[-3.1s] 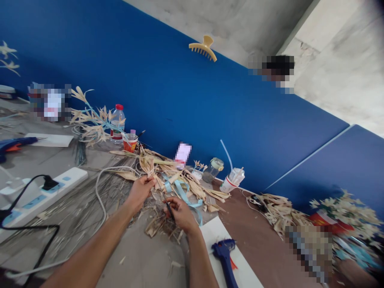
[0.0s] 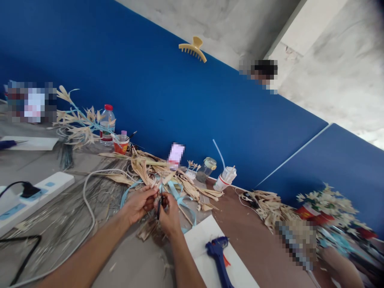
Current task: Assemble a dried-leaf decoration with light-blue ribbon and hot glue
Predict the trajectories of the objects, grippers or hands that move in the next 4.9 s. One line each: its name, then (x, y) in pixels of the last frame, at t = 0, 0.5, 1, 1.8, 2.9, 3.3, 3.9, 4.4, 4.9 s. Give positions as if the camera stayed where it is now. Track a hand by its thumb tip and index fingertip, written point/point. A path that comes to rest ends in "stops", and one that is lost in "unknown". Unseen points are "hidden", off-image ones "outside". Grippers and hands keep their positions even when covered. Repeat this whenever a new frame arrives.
black-handled scissors: (168, 197) (180, 193) (179, 192) (175, 194) (160, 200) (161, 199) (170, 196) (175, 196) (167, 204)
small dried-leaf flower: (157, 190) (162, 195) (161, 193) (163, 196) (157, 191) (158, 191) (158, 191) (158, 193) (149, 182)
left hand: (160, 188)/(156, 192) (165, 200)/(161, 200) (163, 196)/(160, 201) (166, 199)/(160, 201) (159, 189)/(155, 193) (159, 191)/(156, 193) (159, 193)/(154, 194) (161, 196)/(157, 198) (153, 186)/(151, 189)

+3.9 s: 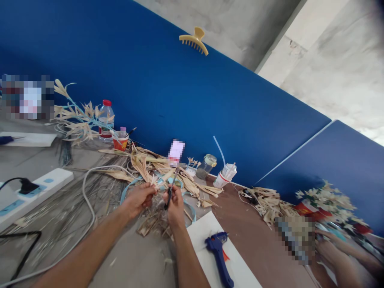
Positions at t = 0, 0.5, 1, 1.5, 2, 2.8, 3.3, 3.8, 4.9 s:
black-handled scissors: (170, 192) (175, 192) (167, 200) (161, 207) (162, 207) (162, 207) (160, 207) (169, 196) (169, 198)
small dried-leaf flower: (158, 187) (158, 189) (148, 179) (143, 174) (143, 174) (144, 174) (144, 174) (144, 174) (155, 185)
left hand: (159, 189)/(154, 190) (161, 192)/(157, 194) (153, 183)/(151, 185) (148, 179)/(147, 181) (149, 181)/(148, 182) (149, 180)/(147, 182) (149, 180)/(147, 181) (151, 183)/(148, 183) (161, 189)/(156, 190)
right hand: (164, 193)/(168, 186) (168, 193)/(174, 186) (160, 200)/(163, 194) (153, 208)/(156, 203) (153, 207)/(156, 203) (154, 204)/(157, 202) (153, 205)/(156, 203) (164, 198)/(164, 194) (169, 203)/(167, 193)

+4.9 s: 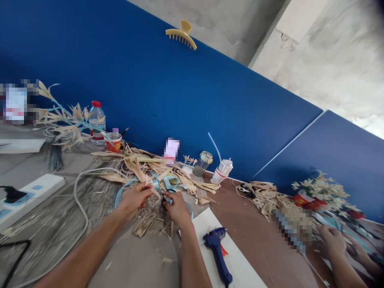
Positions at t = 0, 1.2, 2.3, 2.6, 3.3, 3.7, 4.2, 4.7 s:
black-handled scissors: (166, 198) (166, 207) stops
small dried-leaf flower: (150, 186) (157, 189) (161, 191) (162, 192) (162, 197) stops
left hand: (156, 190)/(152, 190) (151, 181)/(162, 187) (159, 189)/(160, 194) (162, 191)/(162, 197) (162, 197)/(157, 207) (161, 199)/(162, 207) stops
right hand: (166, 203)/(163, 193) (169, 193)/(169, 195) (169, 191)/(169, 195) (169, 192)/(168, 195) (166, 197)/(167, 201) (165, 196)/(166, 200) (170, 192)/(168, 195) (169, 193)/(169, 196)

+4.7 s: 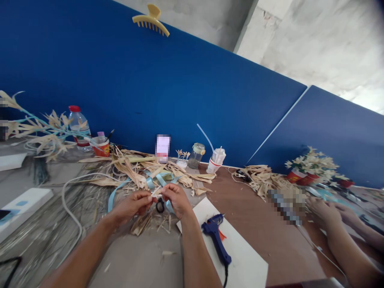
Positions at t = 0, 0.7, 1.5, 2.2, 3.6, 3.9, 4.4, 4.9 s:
small dried-leaf flower: (156, 193) (156, 192) (147, 186) (146, 182) (150, 184) (149, 186) stops
blue hot glue gun: (215, 235) (215, 235) (215, 235) (215, 235) (221, 214) (199, 196) (180, 193) (178, 196)
left hand: (154, 197)/(155, 203) (152, 196)/(152, 204) (143, 190)/(142, 200) (144, 187)/(147, 194) (147, 188)/(150, 195) (146, 191)/(147, 198) stops
right hand: (162, 190)/(162, 192) (166, 187)/(164, 190) (168, 184)/(165, 188) (187, 192)/(186, 190) (219, 209)/(218, 209) (202, 199)/(193, 195) (187, 194)/(171, 200) (184, 197)/(170, 204)

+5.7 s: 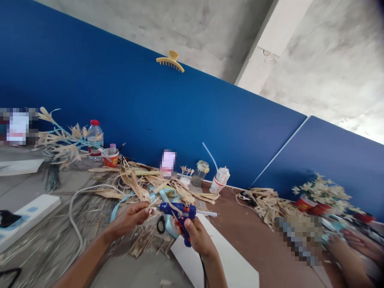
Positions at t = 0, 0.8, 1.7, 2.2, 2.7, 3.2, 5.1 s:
blue hot glue gun: (182, 216) (181, 217) (180, 216) (181, 217) (181, 216) (192, 213) (191, 242)
right hand: (187, 218)/(174, 227) (185, 220)/(172, 226) (184, 220)/(171, 226) (184, 220)/(172, 227) (184, 220)/(172, 227) (195, 213)/(180, 216) (171, 167)/(170, 166)

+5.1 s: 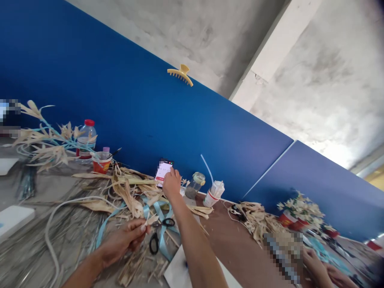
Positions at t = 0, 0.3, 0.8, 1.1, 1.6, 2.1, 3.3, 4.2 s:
left hand: (147, 225)/(147, 236) (147, 226)/(148, 235) (147, 225)/(148, 237) (146, 225)/(148, 236) (146, 221)/(148, 231) (145, 220)/(147, 226) (151, 221)/(150, 227) (151, 219)/(146, 227)
right hand: (167, 177)/(166, 176) (165, 174)/(165, 173) (164, 174)/(163, 174) (165, 173)/(164, 172) (172, 173)/(169, 174) (159, 220)/(155, 217) (159, 221)/(158, 214) (161, 216)/(160, 224)

